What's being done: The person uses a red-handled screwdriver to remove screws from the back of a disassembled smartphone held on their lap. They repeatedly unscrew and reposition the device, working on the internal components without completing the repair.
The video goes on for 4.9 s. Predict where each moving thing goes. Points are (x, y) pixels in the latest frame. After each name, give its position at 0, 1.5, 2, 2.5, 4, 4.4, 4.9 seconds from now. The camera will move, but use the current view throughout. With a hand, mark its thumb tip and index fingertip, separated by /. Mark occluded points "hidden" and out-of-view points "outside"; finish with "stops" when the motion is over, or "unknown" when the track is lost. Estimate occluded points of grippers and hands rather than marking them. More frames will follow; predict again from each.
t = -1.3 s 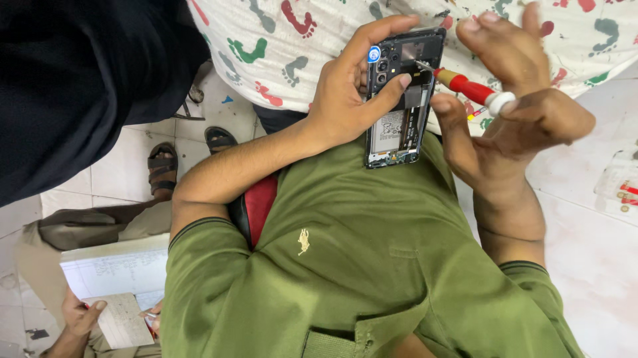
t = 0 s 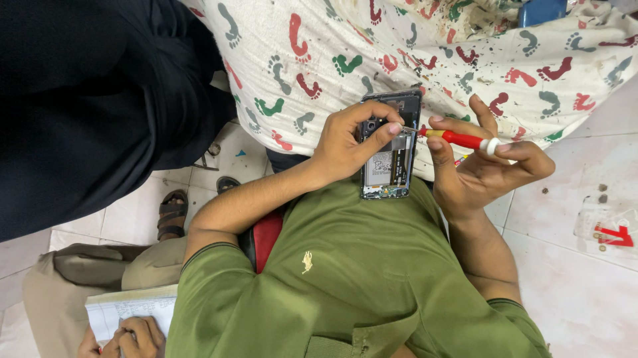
red-handled screwdriver: (457, 138) (453, 129) (452, 133) (444, 132) (434, 131) (421, 139) (431, 122)
left hand: (396, 129)/(396, 121) (387, 120)/(393, 76) (383, 134)/(392, 81) (382, 136)/(394, 82) (386, 140)/(400, 92) (384, 137)/(393, 91) (386, 133)/(397, 83)
right hand: (437, 134)/(500, 145) (431, 124)/(496, 136) (431, 132)/(491, 145) (425, 136)/(482, 145) (408, 133)/(474, 137) (404, 133)/(443, 144) (414, 123)/(464, 128)

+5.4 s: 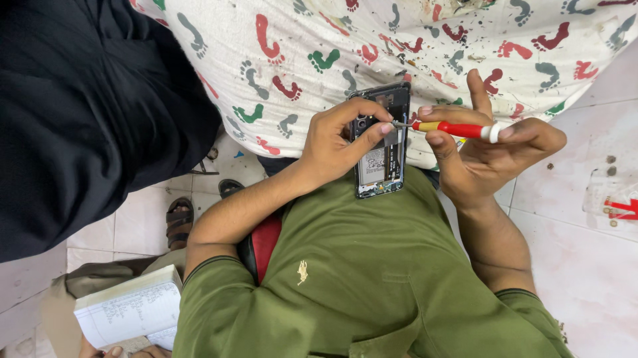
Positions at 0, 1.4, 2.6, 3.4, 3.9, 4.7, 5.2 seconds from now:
red-handled screwdriver: (451, 128) (456, 155) (448, 154) (457, 107) (442, 109) (437, 119) (443, 126)
left hand: (384, 128)/(384, 116) (371, 126)/(373, 128) (369, 121)/(373, 126) (355, 109)/(371, 77) (383, 130)/(382, 81) (385, 129)/(380, 89) (385, 130)/(379, 90)
right hand: (433, 128)/(498, 129) (433, 156)/(474, 135) (432, 157)/(475, 158) (439, 111)/(505, 112) (422, 112)/(485, 108) (410, 124)/(481, 134) (402, 127)/(487, 132)

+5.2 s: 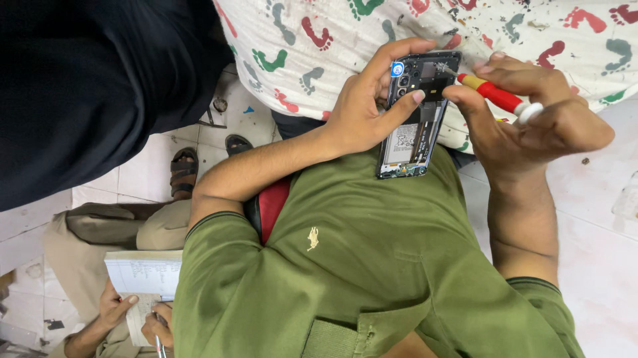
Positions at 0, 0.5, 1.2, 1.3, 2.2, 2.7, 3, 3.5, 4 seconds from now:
red-handled screwdriver: (492, 93) (496, 89) (519, 82) (532, 78) (513, 112) (491, 128) (468, 126) (503, 91) (509, 93)
left hand: (417, 95)/(419, 46) (411, 99)/(413, 51) (419, 93)/(425, 37) (427, 93)/(434, 51) (419, 88)/(418, 83) (419, 81)/(420, 80) (416, 76)/(415, 75) (420, 80)/(429, 34) (417, 84)/(417, 34)
right hand: (442, 91)/(547, 105) (457, 75)/(549, 87) (492, 87)/(573, 97) (513, 80)/(598, 82) (496, 114)/(575, 125) (468, 121)/(509, 110) (450, 120)/(464, 97) (476, 87)/(554, 109) (482, 85)/(562, 109)

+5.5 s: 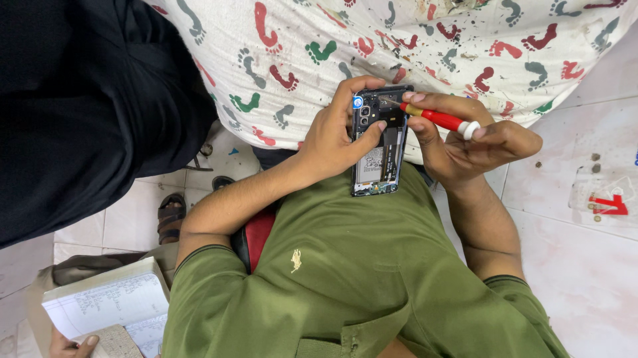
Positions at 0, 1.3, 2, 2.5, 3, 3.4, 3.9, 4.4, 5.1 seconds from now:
red-handled screwdriver: (435, 117) (411, 120) (414, 104) (426, 109) (443, 102) (461, 115) (446, 130) (455, 137) (459, 143)
left hand: (380, 126)/(375, 80) (381, 126)/(380, 80) (379, 123)/(378, 77) (387, 127)/(388, 80) (389, 127)/(390, 76) (386, 126)/(385, 107) (383, 119)/(381, 110) (379, 120)/(377, 113) (379, 121)/(379, 116)
right hand: (415, 122)/(476, 128) (391, 119)/(445, 128) (382, 107)/(450, 114) (399, 106)/(467, 111) (417, 106)/(485, 106) (443, 117)/(509, 118) (426, 131)/(489, 134) (437, 138)/(501, 145) (439, 142)/(492, 153)

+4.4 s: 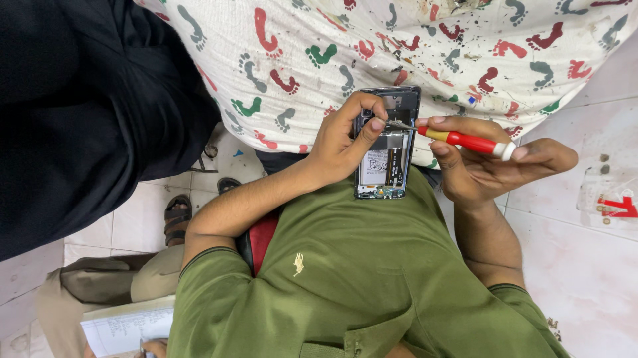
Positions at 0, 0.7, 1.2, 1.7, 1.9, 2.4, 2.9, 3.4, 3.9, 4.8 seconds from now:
red-handled screwdriver: (460, 139) (464, 145) (467, 137) (465, 141) (460, 139) (444, 135) (458, 143) (451, 151) (441, 149) (439, 144)
left hand: (382, 122)/(380, 115) (382, 124)/(382, 118) (387, 125)/(392, 105) (385, 123)/(389, 78) (386, 123)/(387, 79) (384, 125)/(387, 80) (387, 129)/(389, 85) (385, 131)/(386, 86) (384, 130)/(384, 83) (386, 130)/(383, 81)
right hand: (441, 140)/(508, 146) (443, 143)/(498, 155) (442, 134)/(518, 148) (438, 137)/(508, 149) (434, 131)/(499, 146) (434, 142)/(483, 146) (430, 144)/(497, 151) (428, 153)/(481, 159) (414, 145)/(472, 154) (413, 149)/(472, 156)

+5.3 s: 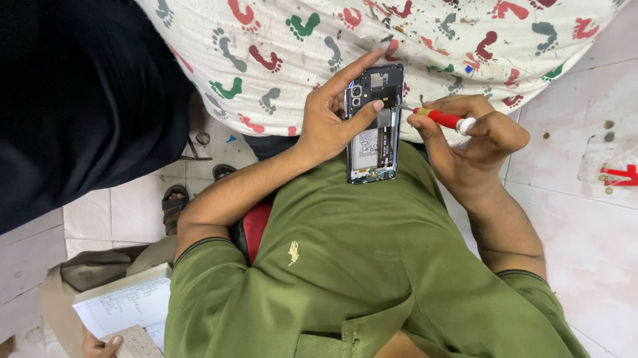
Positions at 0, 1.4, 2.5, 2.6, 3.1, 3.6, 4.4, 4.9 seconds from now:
red-handled screwdriver: (440, 117) (471, 125) (495, 96) (492, 95) (481, 84) (473, 85) (461, 77) (460, 73)
left hand: (378, 105)/(376, 52) (386, 111)/(384, 104) (395, 121)/(385, 59) (394, 121)/(385, 60) (391, 122)/(377, 59) (391, 118)/(373, 58) (390, 113)/(375, 52) (392, 122)/(374, 55)
right hand: (411, 115)/(476, 124) (452, 127)/(521, 126) (468, 86)/(551, 116) (464, 84)/(548, 114) (451, 84)/(533, 102) (446, 88)/(526, 96) (434, 88)/(506, 92) (429, 79)/(501, 87)

